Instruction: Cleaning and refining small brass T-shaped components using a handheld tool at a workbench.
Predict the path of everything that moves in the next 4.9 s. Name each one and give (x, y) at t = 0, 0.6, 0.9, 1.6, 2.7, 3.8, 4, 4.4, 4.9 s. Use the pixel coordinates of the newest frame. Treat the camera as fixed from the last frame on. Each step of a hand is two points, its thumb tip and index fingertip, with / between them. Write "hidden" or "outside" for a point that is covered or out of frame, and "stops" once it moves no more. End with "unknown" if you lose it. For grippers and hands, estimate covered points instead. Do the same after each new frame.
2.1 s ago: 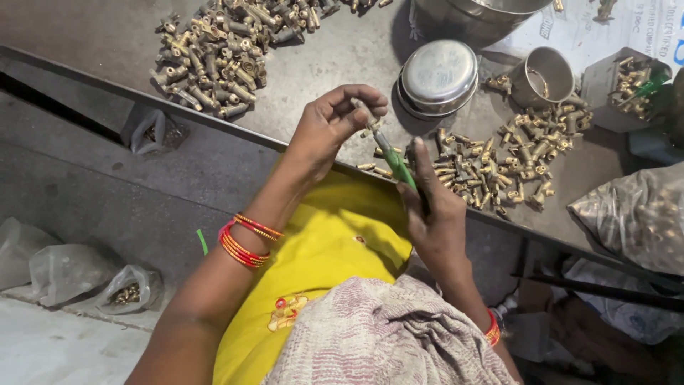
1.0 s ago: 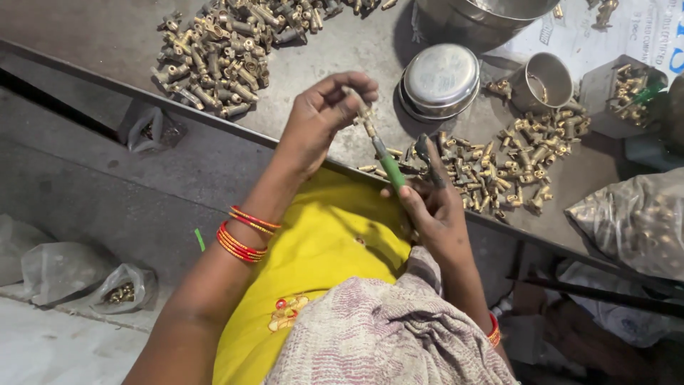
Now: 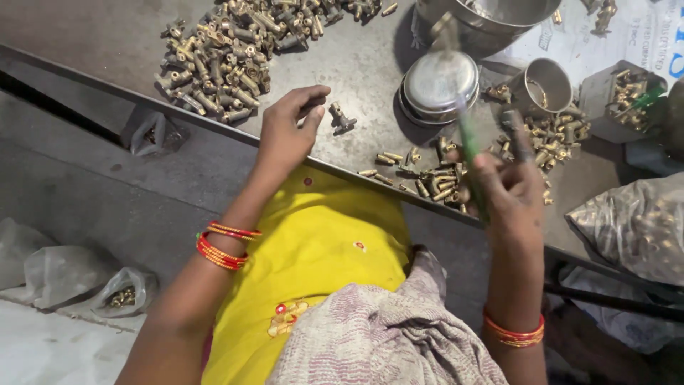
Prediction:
green-handled tool: (470, 150) (434, 181) (423, 175) (416, 166) (398, 191) (390, 190) (386, 188) (376, 231) (379, 241)
brass T-shaped component: hidden hidden (328, 49) (386, 119) (368, 143) (358, 150) (357, 147) (386, 172) (392, 183)
left hand: (320, 108)/(324, 88) (294, 38)/(296, 29) (318, 55)/(322, 46) (371, 119)/(385, 113) (373, 128)/(378, 111) (375, 146)/(382, 134) (383, 145)/(388, 137) (408, 170)/(410, 171) (417, 182)/(415, 189)
right hand: (478, 155)/(508, 111) (441, 200)/(467, 161) (430, 198)/(456, 159) (421, 184)/(447, 133) (401, 206)/(432, 167) (393, 202)/(424, 160) (392, 199)/(384, 182) (401, 179)/(455, 117) (397, 169)/(445, 131)

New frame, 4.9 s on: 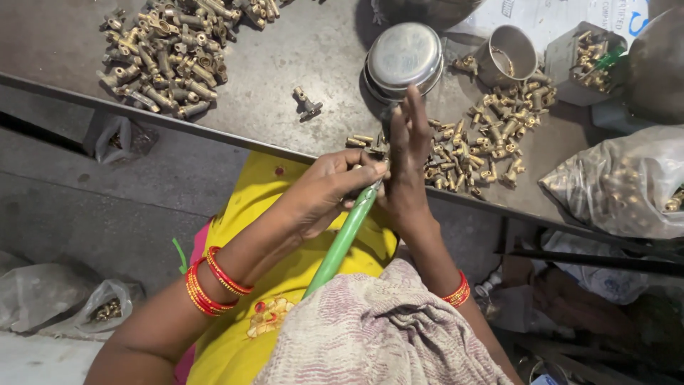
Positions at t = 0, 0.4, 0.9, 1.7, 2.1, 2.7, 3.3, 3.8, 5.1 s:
green-handled tool: (346, 233) (341, 236) (341, 220) (340, 191) (350, 174) (356, 172) (365, 181) (361, 172) (419, 117)
brass T-shaped component: (354, 173) (355, 174) (342, 156) (295, 113) (320, 116) (321, 111) (266, 61) (305, 102) hidden
left hand: (378, 169)/(378, 177) (380, 170)/(390, 177) (370, 153)/(372, 158) (273, 79)/(295, 82) (317, 96)/(323, 84) (321, 111)/(327, 88) (270, 69)/(262, 36) (299, 102)/(303, 78) (272, 119)/(270, 92)
right hand: (359, 157)/(398, 114) (368, 166)/(394, 111) (378, 166)/(400, 109) (352, 201)/(368, 152) (360, 189)/(383, 139) (369, 184)/(385, 137) (386, 187)/(365, 199) (369, 188)/(390, 136) (431, 124)/(450, 85)

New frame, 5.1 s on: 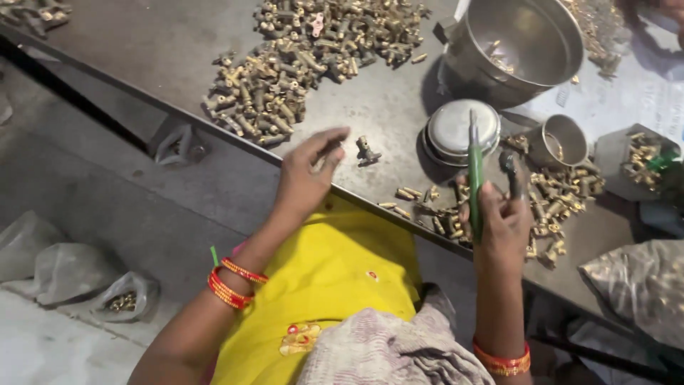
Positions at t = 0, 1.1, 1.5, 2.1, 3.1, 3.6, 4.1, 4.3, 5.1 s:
green-handled tool: (476, 176) (403, 203) (406, 208) (398, 214) (389, 230) (391, 261) (386, 266) (387, 266) (376, 271)
brass T-shaped component: hidden (378, 142) (383, 151) (369, 149) (387, 177) (403, 208) (403, 210) (403, 211) (390, 191)
left hand: (343, 153)/(346, 130) (377, 126)/(371, 127) (381, 144)/(376, 137) (374, 153)/(378, 129) (407, 171)/(413, 173) (426, 208)/(425, 215) (425, 209)/(429, 215) (427, 210)/(427, 216) (423, 217)/(419, 223)
right hand: (487, 185)/(508, 153) (411, 219)/(432, 185) (415, 217)/(427, 186) (411, 224)/(422, 193) (414, 233)/(432, 173) (406, 209)/(459, 171) (407, 205)/(467, 160) (411, 198)/(443, 162) (407, 196)/(423, 156)

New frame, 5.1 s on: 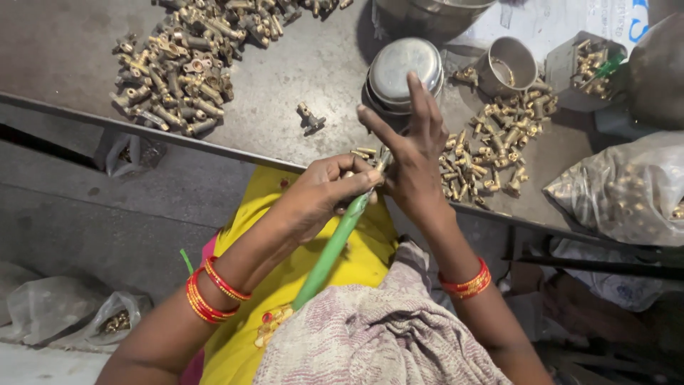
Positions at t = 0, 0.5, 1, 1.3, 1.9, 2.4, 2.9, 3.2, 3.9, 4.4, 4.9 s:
green-handled tool: (337, 242) (354, 179) (340, 195) (342, 182) (356, 188) (365, 188) (361, 188) (358, 179) (360, 186) (374, 180) (395, 145)
brass T-shaped component: (336, 155) (326, 144) (296, 124) (298, 121) (322, 122) (328, 124) (277, 85) (300, 113) (321, 133) (323, 164) hidden
left hand: (374, 176)/(373, 183) (351, 131)/(342, 132) (272, 89)/(293, 92) (271, 89)/(294, 90) (315, 116)/(319, 91) (324, 125)/(333, 100) (268, 85)/(265, 58) (293, 110)/(291, 84) (319, 134)/(323, 115) (307, 137)/(313, 120) (216, 75)/(212, 63)
right hand: (358, 156)/(361, 111) (362, 190)/(376, 147) (349, 205)/(362, 154) (349, 196)/(374, 141) (363, 189)/(371, 142) (380, 183)/(372, 152) (377, 187)/(364, 160) (369, 192)/(388, 138) (367, 192)/(380, 143) (389, 196)/(378, 138) (401, 161)/(435, 116)

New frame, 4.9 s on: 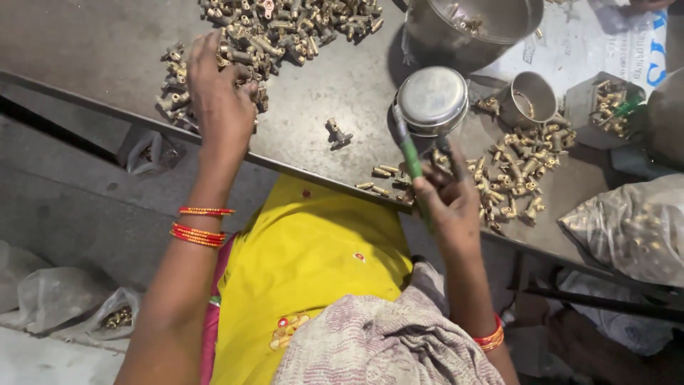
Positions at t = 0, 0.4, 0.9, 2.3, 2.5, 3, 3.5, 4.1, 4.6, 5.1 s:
green-handled tool: (413, 166) (379, 178) (365, 179) (363, 195) (359, 226) (365, 248) (354, 255) (364, 214) (368, 203) (356, 198)
brass T-shaped component: hidden (282, 90) (327, 120) (339, 153) (350, 164) (377, 193) (373, 192) (352, 159) (331, 139) (329, 141)
left hand: (246, 88)/(244, 76) (278, 89)/(273, 84) (335, 130)/(332, 120) (356, 146)/(367, 139) (368, 154)/(376, 151) (398, 189)/(399, 198) (397, 188)/(403, 197) (377, 155)/(377, 157) (335, 119)/(341, 128) (307, 109)/(328, 112)
right hand: (417, 182)/(452, 141) (387, 198)/(411, 151) (375, 195)/(393, 145) (384, 203)/(379, 164) (382, 204)/(406, 135) (382, 180)/(431, 145) (375, 178)/(385, 139) (387, 212)/(382, 206) (378, 218)/(399, 172) (365, 221)/(390, 172)

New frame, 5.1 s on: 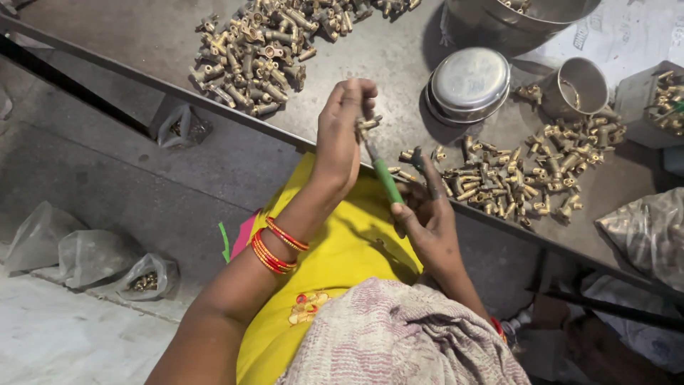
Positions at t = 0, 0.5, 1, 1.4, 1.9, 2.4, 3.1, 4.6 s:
green-handled tool: (388, 182) (401, 187) (405, 189) (401, 194) (410, 179) (405, 180) (507, 128) (420, 160)
brass T-shaped component: (366, 120) (377, 120) (379, 121) (349, 71) (363, 108) (377, 123) (492, 24) hidden
left hand: (346, 85)/(367, 89) (368, 103)/(382, 86) (373, 114)/(387, 96) (336, 61)/(343, 39) (358, 97)/(367, 78) (369, 116)/(376, 100) (326, 92)/(320, 62) (390, 117)/(381, 91)
right hand: (396, 206)/(427, 156) (414, 200)/(423, 158) (426, 200)/(401, 201) (422, 205)/(425, 162) (416, 201)/(446, 153) (415, 200)/(434, 155) (521, 142)/(552, 96) (424, 178)/(441, 133)

